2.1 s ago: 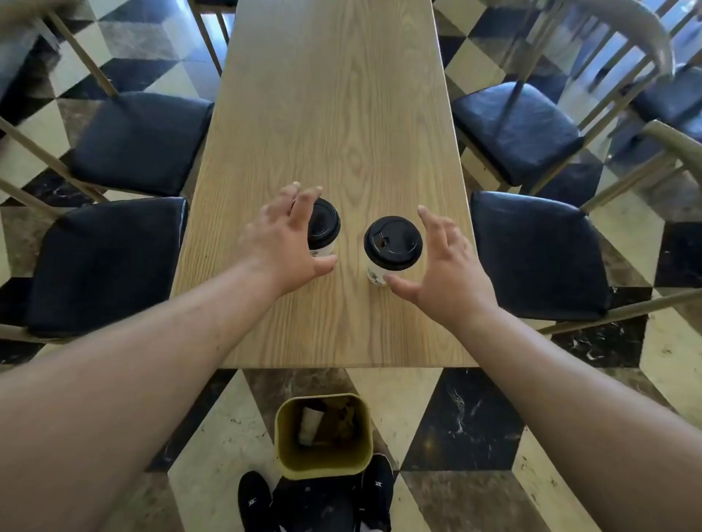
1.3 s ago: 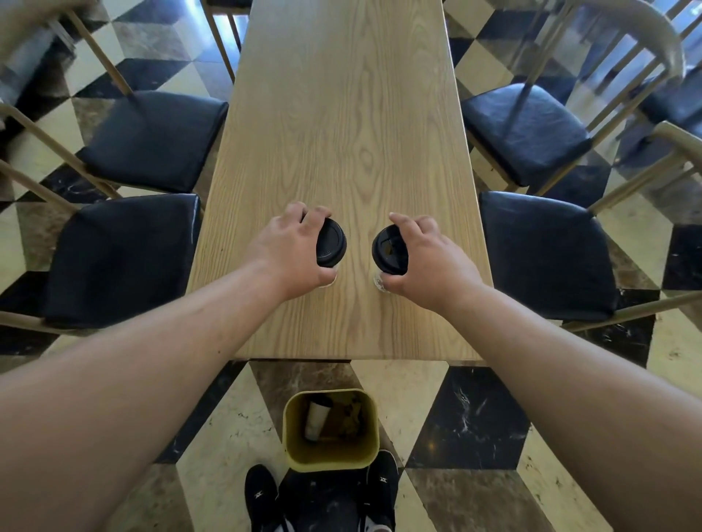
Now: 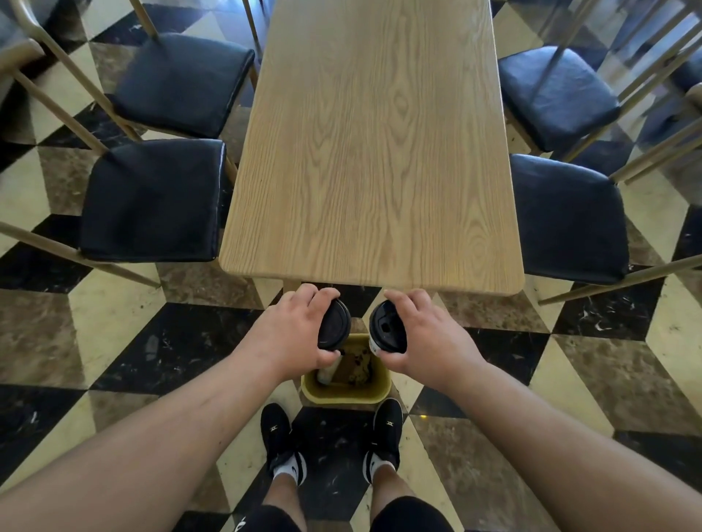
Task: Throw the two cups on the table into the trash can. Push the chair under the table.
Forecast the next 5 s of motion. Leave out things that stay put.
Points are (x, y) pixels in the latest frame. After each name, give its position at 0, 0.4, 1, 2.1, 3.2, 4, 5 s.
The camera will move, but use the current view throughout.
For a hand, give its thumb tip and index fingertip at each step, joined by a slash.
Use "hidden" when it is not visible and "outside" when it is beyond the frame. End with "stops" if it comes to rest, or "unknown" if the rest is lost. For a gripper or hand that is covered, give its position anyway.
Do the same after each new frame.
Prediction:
paper cup with black lid: (332, 327) (334, 353) hidden hidden hidden hidden hidden
paper cup with black lid: (387, 329) (378, 352) hidden hidden hidden hidden hidden
left hand: (343, 347)/(334, 284) (342, 373)/(337, 311) (300, 338)/(274, 282) outside outside outside outside
right hand: (376, 347)/(389, 284) (369, 370)/(378, 310) (341, 334)/(346, 265) outside outside outside outside

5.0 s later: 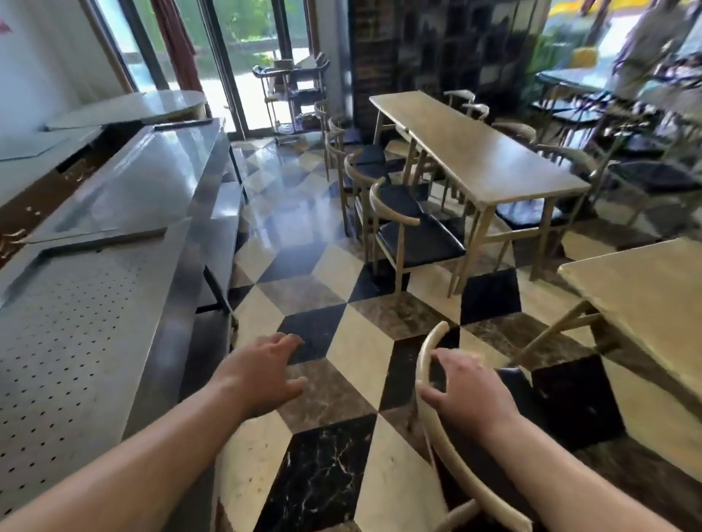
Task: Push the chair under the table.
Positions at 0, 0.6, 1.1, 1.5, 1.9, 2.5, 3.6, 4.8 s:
wooden chair with black seat: (499, 439) (499, 439) (499, 439) (488, 435) (493, 436) (536, 418) (585, 390) (588, 381)
left hand: (313, 376)/(302, 333) (382, 320)/(393, 298) (436, 352)/(450, 339) (420, 379)/(435, 374) (423, 364)/(431, 365) (477, 360)/(486, 360) (545, 331)/(549, 332) (557, 321)/(556, 326)
right hand: (413, 381)/(428, 351) (468, 378)/(497, 373) (487, 409)/(509, 413) (433, 427)/(456, 445) (447, 449)/(456, 452) (520, 433)/(529, 434) (595, 390)/(604, 391) (612, 381)/(613, 383)

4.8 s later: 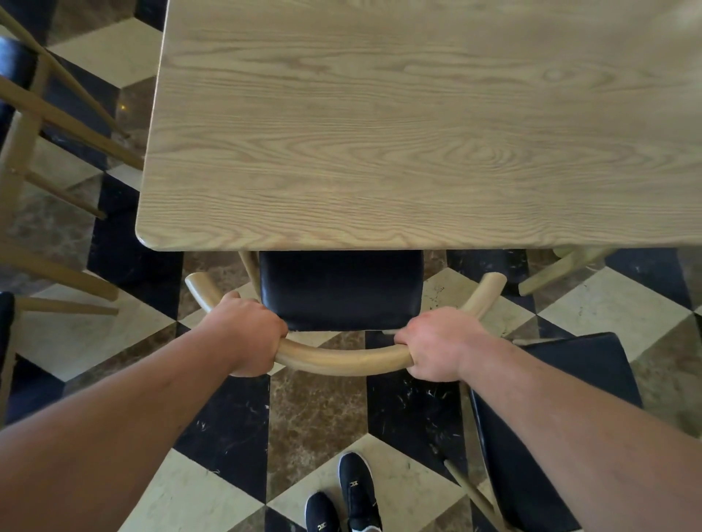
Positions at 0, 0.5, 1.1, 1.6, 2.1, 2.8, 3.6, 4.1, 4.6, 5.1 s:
wooden chair with black seat: (341, 292) (343, 282) (372, 287) (372, 287) (372, 287) (372, 287) (372, 287) (372, 287) (356, 290) (365, 292)
wooden chair with black seat: (559, 422) (559, 422) (559, 422) (570, 437) (561, 428) (553, 356) (566, 292) (570, 288) stops
left hand: (266, 352)/(273, 349) (278, 358)/(279, 338) outside/(614, 529) outside outside (615, 522)/(605, 493) (596, 373)/(589, 360) (588, 356)/(580, 346) (484, 317)/(464, 282) (486, 322)/(475, 310)
right hand: (407, 365)/(405, 357) (409, 375)/(410, 368) outside outside outside outside outside (701, 373)/(701, 360) (559, 343)/(563, 323) (543, 331)/(554, 316)

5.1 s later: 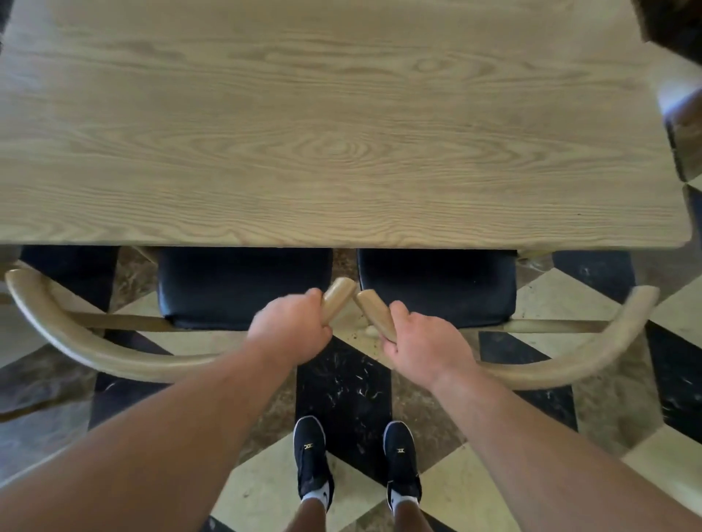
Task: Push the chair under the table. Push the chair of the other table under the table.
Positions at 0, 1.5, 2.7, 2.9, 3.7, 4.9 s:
wooden chair with black seat: (437, 291) (538, 321) stops
left hand: (323, 326)/(311, 313) outside outside outside outside outside

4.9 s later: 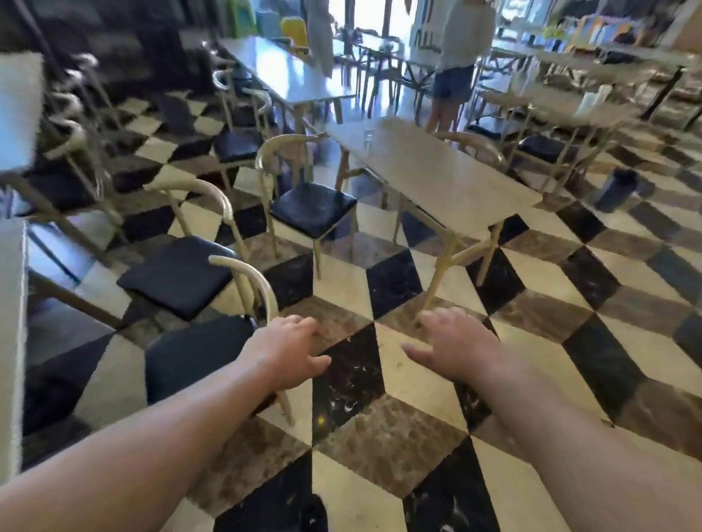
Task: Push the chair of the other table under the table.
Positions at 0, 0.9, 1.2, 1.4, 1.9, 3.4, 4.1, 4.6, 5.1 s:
wooden chair with black seat: (197, 356) (197, 356) (197, 356) (197, 356) (216, 367) (113, 433) (120, 433) (120, 435) (93, 454)
left hand: (334, 356)/(318, 325) (215, 219)/(202, 222) (186, 234)/(169, 244) (202, 252)/(184, 267) (281, 310)/(269, 323) (133, 377)/(126, 387) (107, 399)/(111, 397) (109, 398)/(114, 396) (120, 377)/(95, 389)
right hand: (398, 341)/(412, 318) (230, 185)/(233, 181) (204, 195)/(196, 195) (208, 208)/(193, 211) (264, 277)/(248, 288) (127, 327)/(117, 334) (105, 331)/(106, 337) (104, 328)/(107, 333) (112, 329)/(88, 340)

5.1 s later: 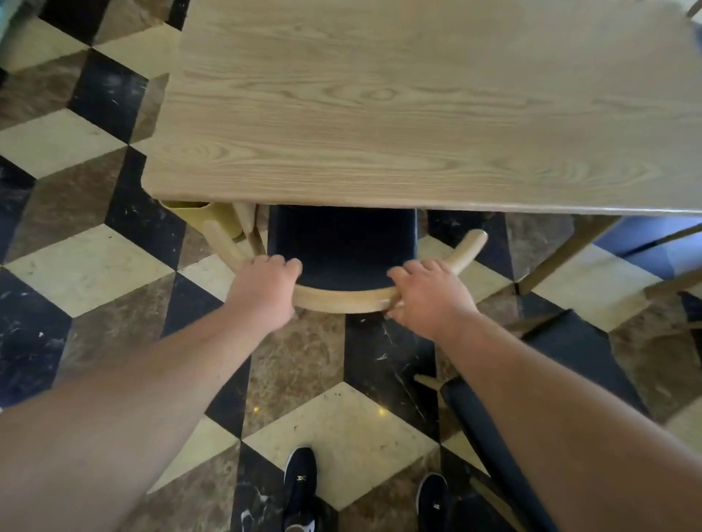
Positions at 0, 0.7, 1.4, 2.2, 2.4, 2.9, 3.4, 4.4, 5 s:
wooden chair with black seat: (342, 250) (329, 244) (329, 244) (329, 244) (329, 244) (329, 244) (329, 244) (320, 279) (321, 279)
wooden chair with black seat: (543, 411) (543, 411) (531, 406) (491, 314) (494, 292) (501, 272) (506, 268) (509, 274) (510, 275)
left hand: (297, 308)/(297, 277) outside outside (568, 452)/(547, 423) (556, 398)/(539, 374) (562, 312)/(546, 293) (490, 279)/(495, 235) (451, 268)/(440, 261) (452, 267)/(438, 255)
right hand: (389, 313)/(390, 278) outside outside (661, 462)/(645, 444) (650, 417)/(636, 403) (643, 332)/(634, 319) (609, 316)/(602, 301) (504, 263)/(520, 261) (502, 262)/(520, 260)

